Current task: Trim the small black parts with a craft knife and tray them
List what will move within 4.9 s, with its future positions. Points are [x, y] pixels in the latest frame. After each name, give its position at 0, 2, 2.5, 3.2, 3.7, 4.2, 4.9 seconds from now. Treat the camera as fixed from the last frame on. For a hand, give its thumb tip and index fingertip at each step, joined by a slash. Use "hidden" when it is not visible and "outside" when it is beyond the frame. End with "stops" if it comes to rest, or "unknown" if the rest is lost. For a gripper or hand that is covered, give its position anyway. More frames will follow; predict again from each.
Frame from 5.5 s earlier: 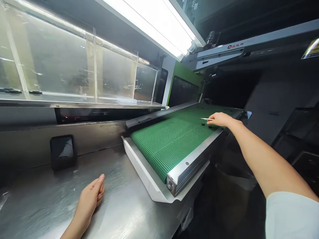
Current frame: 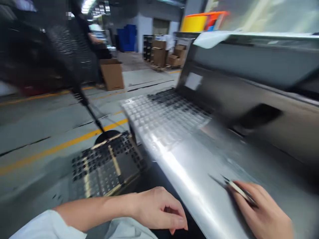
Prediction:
craft knife with cream handle: [238, 190] hidden hidden outside outside [300, 210] [301, 211]
small black plastic part: hidden hidden hidden [293, 205] [293, 193] [299, 194] [301, 194]
left hand: [182, 223]/[186, 229] [283, 212]/[283, 198] [290, 200]/[273, 198] [311, 214]/[299, 211] [307, 204]/[288, 189] [312, 206]/[291, 188] [314, 205]/[294, 190]

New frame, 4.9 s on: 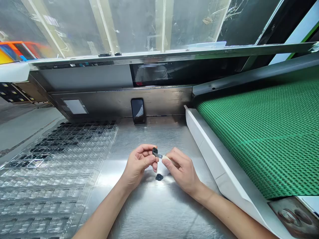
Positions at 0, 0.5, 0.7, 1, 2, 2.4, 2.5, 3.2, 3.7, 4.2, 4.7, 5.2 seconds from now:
craft knife with cream handle: [164, 158] [164, 158] [174, 153] [173, 161] hidden hidden hidden [175, 155] [165, 153] [164, 155] [165, 154] [165, 153]
small black plastic part: [159, 177] [159, 177] [159, 177] [162, 156] [164, 160] [164, 157] [165, 157] [163, 157] [155, 149] stops
left hand: [157, 156]/[155, 149] [156, 156]/[155, 149] [158, 156]/[157, 149] [161, 157]/[161, 155] [161, 155]/[163, 160] [163, 158]/[166, 153] [163, 159]/[166, 152] [157, 163]/[163, 155] [155, 151]/[158, 146] stops

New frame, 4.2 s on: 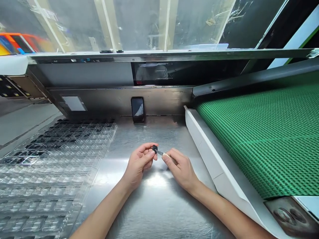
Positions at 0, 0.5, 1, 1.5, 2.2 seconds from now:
craft knife with cream handle: [163, 155] [164, 153] [165, 152] [165, 154] [158, 159]
small black plastic part: [155, 149] [155, 149] [156, 149] [141, 164] hidden
left hand: [156, 150]/[157, 145] [156, 151]/[158, 146] [156, 151]/[158, 146] [148, 148]/[149, 154] [100, 125]/[102, 126]
right hand: [163, 155]/[166, 164] [164, 155]/[167, 165] [165, 154]/[167, 164] [163, 157]/[163, 161] [161, 164]/[161, 168]

